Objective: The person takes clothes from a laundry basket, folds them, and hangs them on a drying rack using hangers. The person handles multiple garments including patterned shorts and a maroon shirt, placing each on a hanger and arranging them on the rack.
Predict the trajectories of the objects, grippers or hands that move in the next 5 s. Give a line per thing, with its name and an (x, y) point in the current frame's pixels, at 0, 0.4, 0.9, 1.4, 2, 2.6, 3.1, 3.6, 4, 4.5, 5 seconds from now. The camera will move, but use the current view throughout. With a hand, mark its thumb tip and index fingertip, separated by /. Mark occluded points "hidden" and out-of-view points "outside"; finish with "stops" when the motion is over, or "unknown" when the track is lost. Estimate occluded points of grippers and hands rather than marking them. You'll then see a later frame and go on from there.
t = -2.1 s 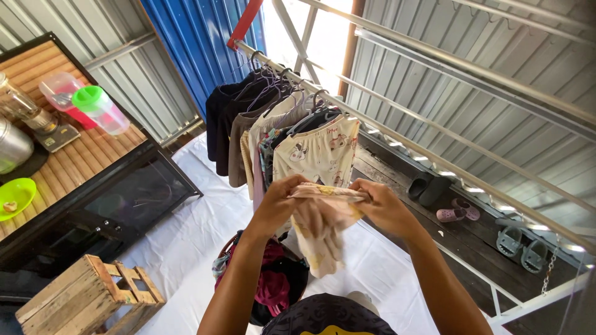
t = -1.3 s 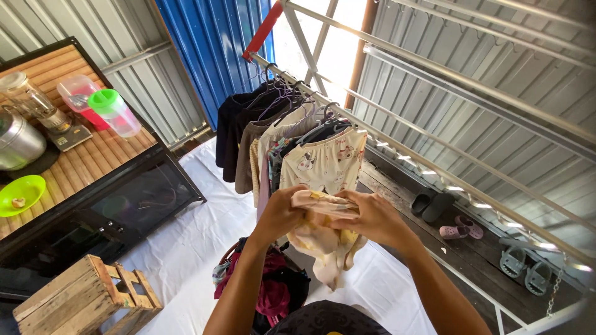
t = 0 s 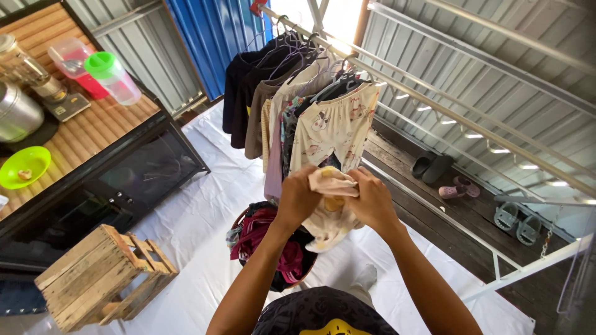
pale pink pants with yellow bear print: (331, 205) (336, 212) (330, 207) (330, 191) (346, 178) (346, 177) (349, 174) (336, 179) (311, 174) (335, 185) (339, 183)
left hand: (323, 183)/(324, 175) (322, 185)/(319, 178) (316, 180)/(311, 173) (311, 167)/(310, 167) (339, 156)/(332, 146) (340, 156)/(336, 146) (332, 154)/(329, 154) (270, 161)/(281, 164) (128, 184)/(138, 179) (121, 237)/(124, 234) (265, 195)/(262, 192)
right hand: (343, 190)/(342, 184) (336, 209)/(336, 191) (330, 205)/(330, 173) (340, 184)/(329, 162) (358, 167)/(344, 154) (349, 175)/(347, 168) (353, 173)/(346, 150) (353, 163)/(351, 151) (410, 141)/(415, 133) (449, 131)/(448, 121) (382, 156)/(370, 150)

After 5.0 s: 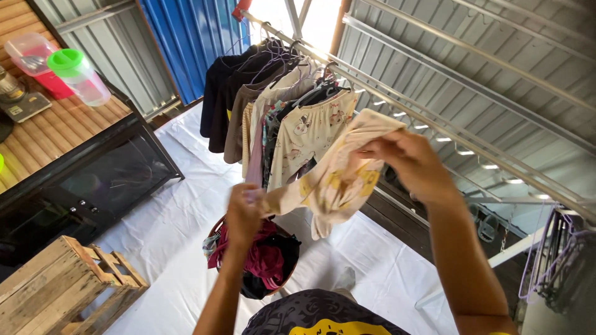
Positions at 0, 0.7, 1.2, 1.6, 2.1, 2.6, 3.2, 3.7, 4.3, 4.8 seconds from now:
pale pink pants with yellow bear print: (337, 177) (326, 189) (324, 194) (333, 179) (367, 189) (423, 201) (470, 203) (503, 246) (543, 313) outside
left hand: (261, 192)/(257, 189) (293, 182)/(289, 181) (283, 168)/(290, 175) (290, 169)/(296, 126) (320, 157)/(338, 151) (392, 168)/(396, 163) (395, 150)/(409, 148) (449, 207)/(457, 205) (487, 263)/(491, 260) (534, 265)/(538, 261)
right hand: (382, 147)/(369, 142) (403, 158)/(393, 153) (408, 164)/(385, 154) (401, 176)/(378, 169) (443, 179)/(427, 164) (500, 191)/(486, 191) (574, 200)/(556, 201) (584, 242)/(569, 236) outside outside

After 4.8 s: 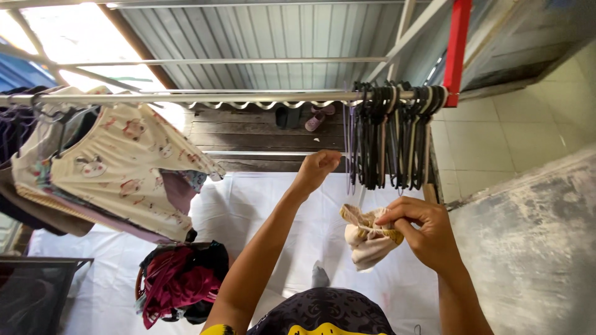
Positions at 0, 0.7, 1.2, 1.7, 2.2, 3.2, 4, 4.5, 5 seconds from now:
pale pink pants with yellow bear print: (370, 236) (372, 229) (371, 233) (368, 228) (365, 226) (372, 227) (304, 219) (193, 236) (129, 235)
black plastic hanger: (355, 140) (355, 140) (355, 140) (355, 140) (355, 140) (347, 140) (232, 188) (54, 186) (78, 217)
thin purple wire hanger: (346, 144) (346, 144) (345, 145) (324, 145) (315, 145) (327, 136) stops
left hand: (338, 164)/(341, 157) (359, 146)/(346, 125) (349, 145)/(350, 126) (330, 145)/(331, 135) (318, 137)/(318, 130) (355, 139)/(356, 132) (238, 175)/(239, 180) (38, 227)/(37, 205) (74, 241)/(80, 232)
right hand: (394, 219)/(380, 224) (409, 221)/(393, 221) (409, 226)/(391, 225) (397, 214)/(382, 219) (396, 214)/(382, 220) (402, 210)/(386, 215) (321, 194)/(309, 205) (204, 187)/(194, 206) (136, 169)/(109, 142)

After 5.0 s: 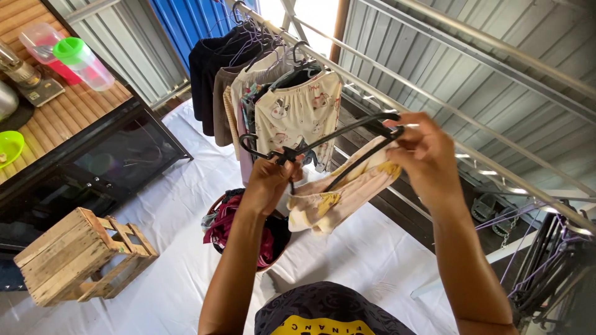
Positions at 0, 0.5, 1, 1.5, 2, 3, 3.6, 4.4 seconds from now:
pale pink pants with yellow bear print: (343, 194) (312, 183) (300, 182) (290, 192) (272, 184) (244, 147) (266, 141) (306, 119)
black plastic hanger: (321, 156) (302, 158) (289, 138) (285, 148) (299, 116) (232, 92) (257, 102) (300, 90)
left hand: (290, 164)/(293, 160) (290, 165)/(280, 166) (282, 141)/(279, 134) (276, 148)/(271, 143) (206, 147)/(211, 137) (159, 118)/(170, 123) (211, 134)/(218, 135) (272, 108)/(276, 111)
right hand: (390, 155)/(389, 125) (378, 138)/(367, 127) (354, 149)/(355, 127) (339, 151)/(329, 144) (352, 132)/(347, 126) (312, 176)/(312, 171) (336, 152)/(339, 150) (359, 133)/(359, 135)

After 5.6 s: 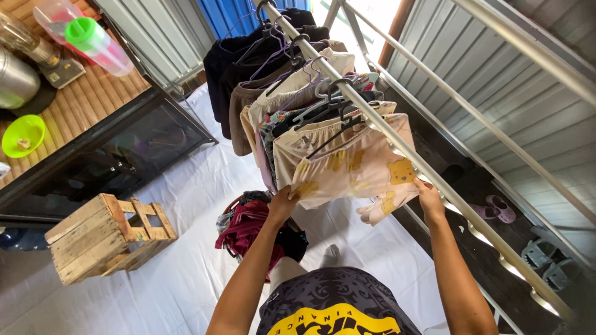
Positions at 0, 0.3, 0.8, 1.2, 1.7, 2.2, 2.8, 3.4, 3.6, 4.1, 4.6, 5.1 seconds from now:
pale pink pants with yellow bear print: (354, 169) (353, 170) (355, 172) (360, 170) (340, 161) stops
maroon garment with white stripes: (247, 229) (247, 229) (247, 229) (247, 229) (247, 229) (247, 229) (247, 229) (247, 229) (252, 229) (216, 247) (194, 283) (208, 283)
left hand: (297, 195)/(295, 195) (291, 194)/(289, 197) (287, 204)/(288, 204) (283, 207)/(282, 209) (277, 217)/(280, 216) (254, 231)/(259, 229) (225, 265)/(229, 261) (232, 272)/(236, 270) (227, 280)/(232, 278) (223, 288)/(224, 274) (192, 293)/(184, 274) (192, 292)/(191, 275)
right hand: (413, 177)/(414, 183) (414, 177)/(416, 180) (420, 174)/(429, 177) (442, 172)/(441, 170) (434, 181)/(432, 177) (370, 197)/(367, 194) (297, 234)/(293, 233) (276, 262)/(263, 247) (278, 253)/(271, 247) (244, 256)/(239, 249) (228, 270)/(225, 253) (233, 258)/(219, 245)

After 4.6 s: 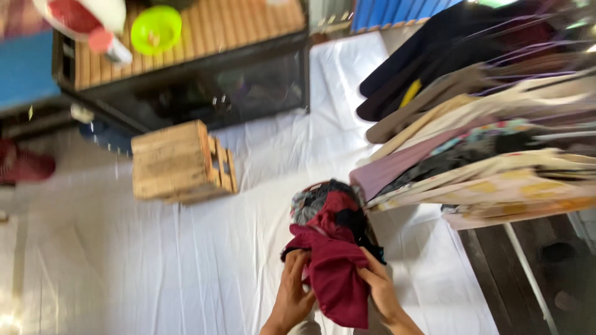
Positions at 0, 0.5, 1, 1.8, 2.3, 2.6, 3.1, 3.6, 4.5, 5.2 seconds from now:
maroon garment with white stripes: (333, 272) (403, 310) outside outside outside outside outside outside outside outside
left hand: (322, 281)/(317, 254) (351, 290)/(355, 267) (468, 297)/(469, 292) (478, 306)/(486, 299) (416, 323)/(430, 269) outside/(487, 318) outside outside outside outside
right hand: (358, 269)/(351, 245) (435, 276)/(400, 246) outside/(532, 282) outside outside outside outside outside outside outside

